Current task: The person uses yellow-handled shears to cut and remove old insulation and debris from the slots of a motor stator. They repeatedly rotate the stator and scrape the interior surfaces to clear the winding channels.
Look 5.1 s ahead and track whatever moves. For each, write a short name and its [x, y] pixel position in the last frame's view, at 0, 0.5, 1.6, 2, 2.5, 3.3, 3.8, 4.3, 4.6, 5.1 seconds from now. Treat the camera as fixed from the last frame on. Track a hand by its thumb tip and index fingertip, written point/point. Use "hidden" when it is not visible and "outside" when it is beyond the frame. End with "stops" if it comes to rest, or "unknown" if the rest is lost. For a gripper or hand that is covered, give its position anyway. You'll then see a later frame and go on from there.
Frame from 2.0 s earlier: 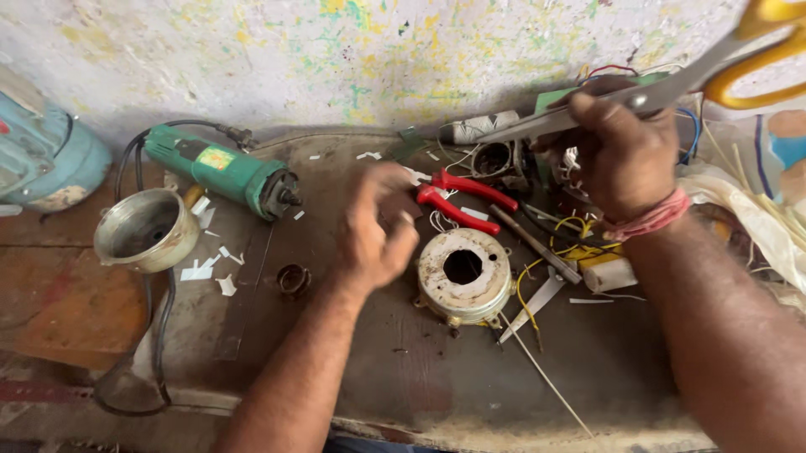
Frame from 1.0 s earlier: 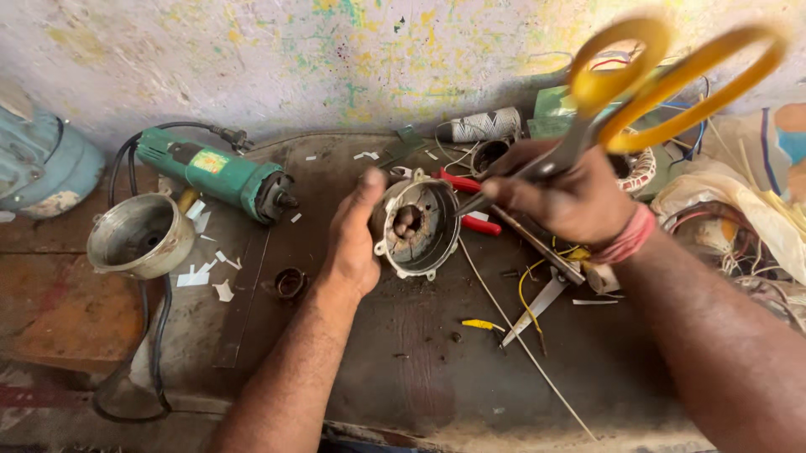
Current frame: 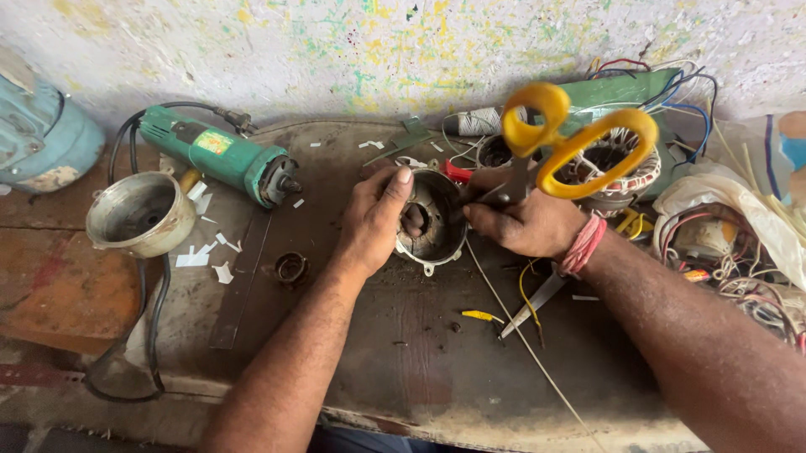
yellow-handled shears: [544, 166] [559, 170] [557, 218] [556, 208] [551, 225] [572, 196] [556, 208] stops
right hand: [470, 215]/[465, 201] [477, 198]/[472, 197] [460, 217]/[454, 203] [464, 205]/[457, 194] [467, 212]/[461, 198] [471, 206]/[465, 199] [471, 213]/[461, 200] [467, 209]/[461, 200] [467, 218]/[461, 207] [471, 204]/[466, 195]

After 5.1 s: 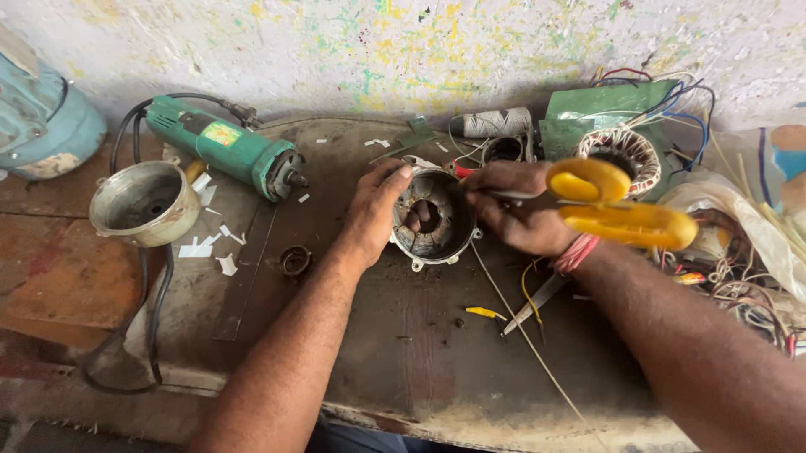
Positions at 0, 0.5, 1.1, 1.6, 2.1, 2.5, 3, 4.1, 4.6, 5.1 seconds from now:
yellow-handled shears: [563, 201] [562, 186] [548, 205] [547, 203] [542, 173] [559, 173] [538, 185] [530, 192] [533, 211] [688, 119]
left hand: [405, 170]/[416, 171] [406, 171]/[421, 167] [426, 185]/[439, 169] [424, 162]/[429, 181] [430, 164]/[434, 180] [433, 167]/[437, 183] [429, 167]/[433, 185] [427, 172]/[436, 179] [423, 174]/[436, 179] [428, 184]/[440, 175]
right hand: [477, 198]/[472, 189] [476, 207]/[473, 199] [463, 203]/[463, 193] [459, 202]/[458, 196] [465, 233]/[472, 231] [475, 205]/[473, 203] [467, 224]/[464, 218] [468, 245]/[470, 239] [469, 249]/[468, 239] [561, 139]/[545, 140]

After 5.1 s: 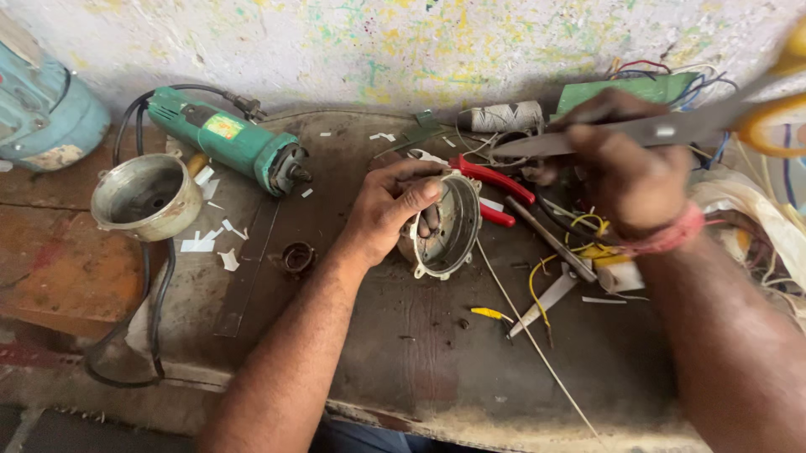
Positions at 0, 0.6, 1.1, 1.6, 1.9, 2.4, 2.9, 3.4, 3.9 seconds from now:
yellow-handled shears: [712, 120] [545, 210] [563, 206] [561, 188] [554, 177] [571, 217] [564, 202] [555, 255] [580, 248]
left hand: [433, 185]/[445, 174] [429, 178]/[439, 175] [432, 175]/[439, 177] [428, 172]/[438, 174] [425, 171]/[435, 175] [412, 192]/[424, 167] [408, 187]/[422, 168] [425, 197]/[435, 173] [418, 196]/[428, 171]
right hand: [573, 139]/[557, 140] [481, 235]/[482, 226] [477, 215]/[467, 203] [477, 228]/[475, 219] [480, 230]/[474, 231] [488, 218]/[487, 204] [482, 229]/[477, 218] [472, 224]/[469, 209] [478, 226]/[474, 212]

